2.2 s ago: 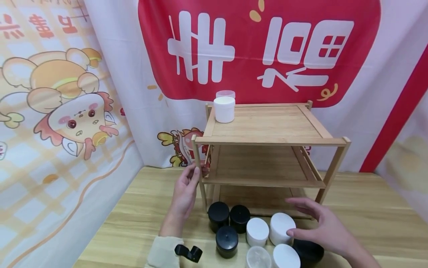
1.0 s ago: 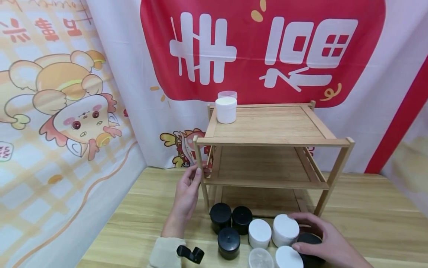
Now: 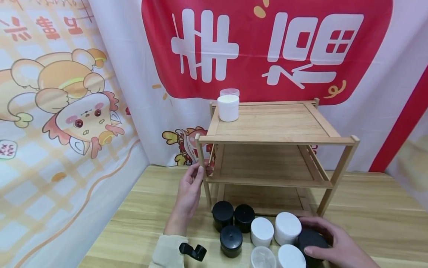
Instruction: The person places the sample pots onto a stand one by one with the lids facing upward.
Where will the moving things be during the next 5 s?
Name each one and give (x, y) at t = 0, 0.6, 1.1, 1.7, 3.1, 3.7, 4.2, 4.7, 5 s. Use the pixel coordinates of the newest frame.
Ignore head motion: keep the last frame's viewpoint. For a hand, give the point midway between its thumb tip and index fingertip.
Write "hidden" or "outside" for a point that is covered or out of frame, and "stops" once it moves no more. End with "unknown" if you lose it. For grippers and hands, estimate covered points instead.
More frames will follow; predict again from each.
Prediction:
black sample pot: (312, 247) (312, 248) (312, 248) (312, 248) (318, 239) (319, 222) (326, 217) (326, 213) (325, 212)
right hand: (298, 228) (304, 238) (308, 242) (307, 244) (316, 232) (316, 216) (321, 208) (321, 203) (318, 202)

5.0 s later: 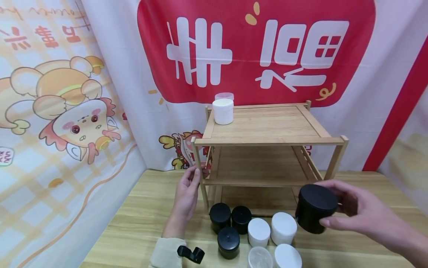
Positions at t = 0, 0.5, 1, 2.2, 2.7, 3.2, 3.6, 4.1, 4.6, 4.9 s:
black sample pot: (316, 208) (311, 200) (304, 190) (258, 141) (243, 134) (236, 126) (230, 123) (225, 120) (222, 118) (222, 118)
right hand: (312, 201) (309, 192) (302, 181) (258, 134) (240, 125) (236, 119) (230, 117) (225, 115) stops

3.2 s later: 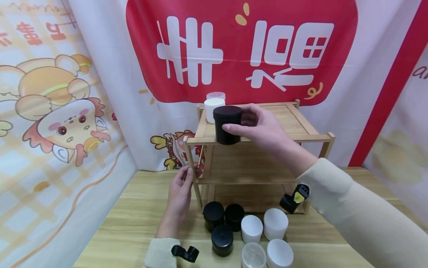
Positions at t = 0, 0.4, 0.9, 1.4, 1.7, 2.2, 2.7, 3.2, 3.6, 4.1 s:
black sample pot: (228, 125) (222, 122) (216, 120) (214, 118) stops
right hand: (227, 118) (222, 116) (217, 114) (214, 112) (214, 113) (227, 112) (252, 128) (282, 154) (287, 176) (286, 194)

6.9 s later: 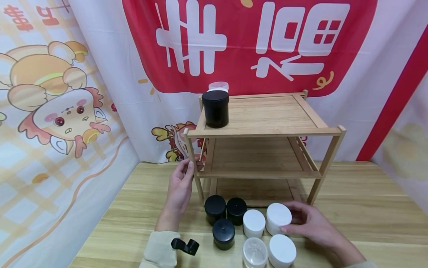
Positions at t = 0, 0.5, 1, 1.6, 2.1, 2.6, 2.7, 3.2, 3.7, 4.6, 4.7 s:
white sample pot: (278, 219) (278, 219) (281, 216) (288, 210) (293, 206) (295, 202) (295, 200) (297, 194) (302, 190) (301, 170) (300, 166)
right hand: (277, 216) (276, 217) (279, 213) (287, 206) (292, 202) (294, 198) (295, 197) (295, 191) (299, 185) (299, 164) (299, 159)

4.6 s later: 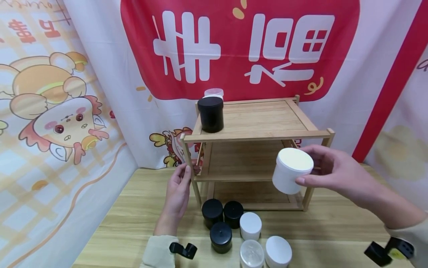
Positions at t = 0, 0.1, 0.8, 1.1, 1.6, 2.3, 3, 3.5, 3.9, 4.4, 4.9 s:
white sample pot: (292, 170) (291, 167) (277, 130) (269, 121) (258, 113) (246, 106) (244, 101) (243, 99) (241, 97) (239, 96) (238, 96)
right hand: (291, 165) (291, 161) (276, 122) (267, 113) (255, 106) (244, 103) (244, 98) (244, 97) (243, 96) stops

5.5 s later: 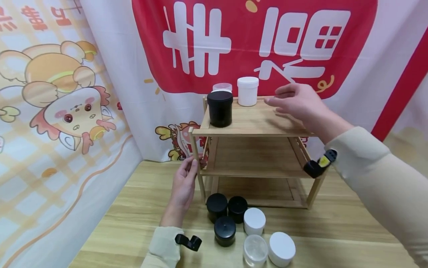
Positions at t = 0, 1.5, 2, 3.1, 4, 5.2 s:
right hand: (267, 95) (302, 160) (296, 176) (284, 200) (271, 222) (278, 237)

